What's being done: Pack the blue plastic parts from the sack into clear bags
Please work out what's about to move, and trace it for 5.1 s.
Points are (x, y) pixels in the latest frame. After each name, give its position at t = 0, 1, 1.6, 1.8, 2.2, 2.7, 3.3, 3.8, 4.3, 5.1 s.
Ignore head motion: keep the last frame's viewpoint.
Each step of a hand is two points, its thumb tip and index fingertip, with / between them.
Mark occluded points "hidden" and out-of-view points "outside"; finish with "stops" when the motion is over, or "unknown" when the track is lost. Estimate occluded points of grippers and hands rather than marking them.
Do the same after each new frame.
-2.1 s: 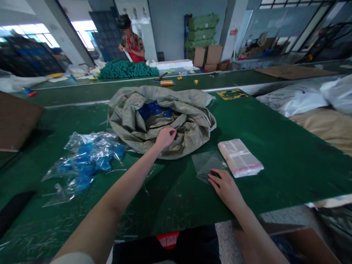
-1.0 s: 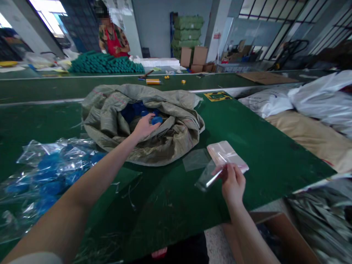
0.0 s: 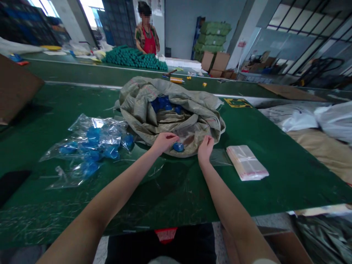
blue plastic part: (178, 147) (178, 147) (178, 147) (178, 147) (178, 147) (178, 147) (178, 147) (178, 147) (178, 146) (181, 125)
clear plastic bag: (188, 137) (185, 139) (177, 136) (178, 134) (178, 125) (176, 120) (177, 117) (175, 127) (177, 135) (174, 127)
left hand: (180, 137)/(179, 139) (182, 139)/(183, 138) (178, 138)/(176, 139) (176, 132)/(174, 133) (175, 128)/(173, 131) (171, 123)/(168, 129) (173, 122)/(169, 131) (168, 126)/(165, 132) (171, 130)/(169, 134) (174, 124)/(171, 132)
right hand: (204, 133)/(200, 134) (188, 136)/(184, 137) (185, 138)/(185, 142) (183, 134)/(183, 137) (181, 127)/(183, 131) (184, 123)/(186, 127) (185, 122)/(188, 129) (178, 128)/(181, 132) (182, 149)/(180, 145) (181, 129)/(183, 124)

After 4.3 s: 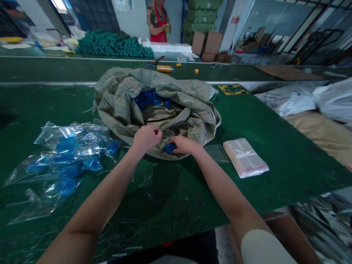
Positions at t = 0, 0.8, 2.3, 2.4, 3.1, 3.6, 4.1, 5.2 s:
blue plastic part: (170, 147) (169, 126) (171, 130) (172, 130) (168, 129) (169, 131) (168, 133) (168, 128)
clear plastic bag: (167, 136) (161, 129) (165, 136) (165, 136) (165, 136) (166, 139) (166, 138) (167, 133)
left hand: (159, 131)/(157, 137) (161, 125)/(158, 134) (163, 126)/(160, 135) (164, 127)/(161, 135) (165, 124)/(162, 132) (165, 126)/(162, 134) stops
right hand: (174, 151)/(172, 146) (169, 131)/(171, 125) (174, 134)/(173, 128) (173, 134)/(172, 127) (173, 134)/(166, 124) (176, 134)/(167, 125) (177, 129)/(173, 126) (175, 120)/(175, 124)

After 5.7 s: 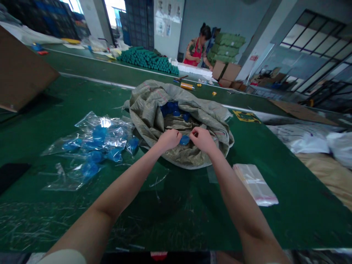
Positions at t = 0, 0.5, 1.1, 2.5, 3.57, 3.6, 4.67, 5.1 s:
blue plastic part: (184, 140) (181, 140) (183, 140) (176, 146) (184, 145) (184, 145) (184, 147) (182, 144)
left hand: (180, 134)/(179, 141) (179, 133)/(178, 141) (181, 137)/(175, 143) (177, 132)/(176, 133) stops
right hand: (190, 136)/(190, 139) (192, 136)/(192, 138) (188, 135)/(187, 137) (187, 147)/(186, 145) (192, 142)/(191, 143) (193, 141)/(192, 143) (190, 148)/(189, 146) (191, 148)/(190, 146)

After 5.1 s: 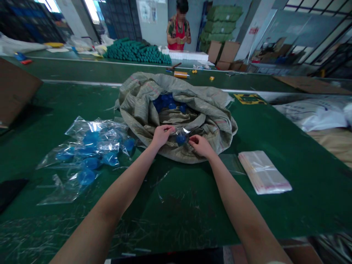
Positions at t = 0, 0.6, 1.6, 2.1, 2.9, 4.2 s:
blue plastic part: (181, 139) (180, 139) (181, 139) (184, 142) (185, 144) (185, 146)
clear plastic bag: (182, 136) (182, 135) (180, 133) (184, 143) (186, 146) (186, 147)
left hand: (174, 128)/(174, 130) (173, 128)/(173, 129) (174, 128)/(171, 129) (184, 133)/(184, 131) (185, 133)/(183, 132) (184, 135)/(186, 135)
right hand: (190, 141)/(189, 139) (187, 142)/(186, 143) (187, 130)/(186, 129) (186, 132)/(184, 132) (186, 134)/(183, 134) (188, 134)/(184, 136)

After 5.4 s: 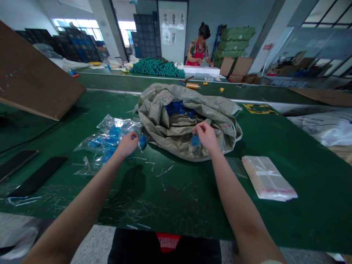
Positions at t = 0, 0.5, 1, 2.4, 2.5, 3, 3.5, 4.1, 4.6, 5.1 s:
left hand: (139, 140)/(137, 140) (185, 144)/(183, 142) (184, 132)/(184, 134) unknown
right hand: (197, 126)/(196, 129) (193, 128)/(193, 131) (198, 130)/(197, 131) (200, 132)/(201, 132) (200, 132)/(201, 132) (202, 132)/(202, 130) (203, 133)/(200, 133) (200, 133)/(203, 130) (201, 133)/(201, 132) (201, 135)/(200, 134)

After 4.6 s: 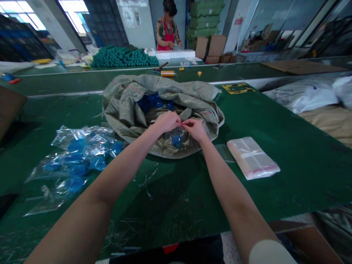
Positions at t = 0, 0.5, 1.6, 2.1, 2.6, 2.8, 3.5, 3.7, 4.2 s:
blue plastic part: (176, 140) (176, 140) (123, 130) hidden hidden hidden hidden hidden hidden
clear plastic bag: (175, 137) (175, 137) (116, 123) hidden hidden hidden hidden hidden hidden
clear plastic bag: (134, 164) (134, 164) (134, 164) (134, 164) (134, 164) (134, 164) (103, 179) (99, 178) (85, 184)
left hand: (181, 125)/(180, 126) (173, 126)/(173, 127) (104, 115)/(104, 118) (92, 123)/(91, 127) (144, 180)/(146, 179) (120, 174)/(126, 172) (104, 171)/(104, 172) (88, 168)/(87, 178) (67, 174)/(71, 186)
right hand: (182, 126)/(181, 125) (182, 128)/(181, 128) (176, 125)/(176, 124) (168, 136)/(168, 137) (162, 170)/(162, 167) (160, 170)/(160, 168) (138, 175)/(139, 173) (118, 175)/(125, 166) (112, 166)/(113, 168)

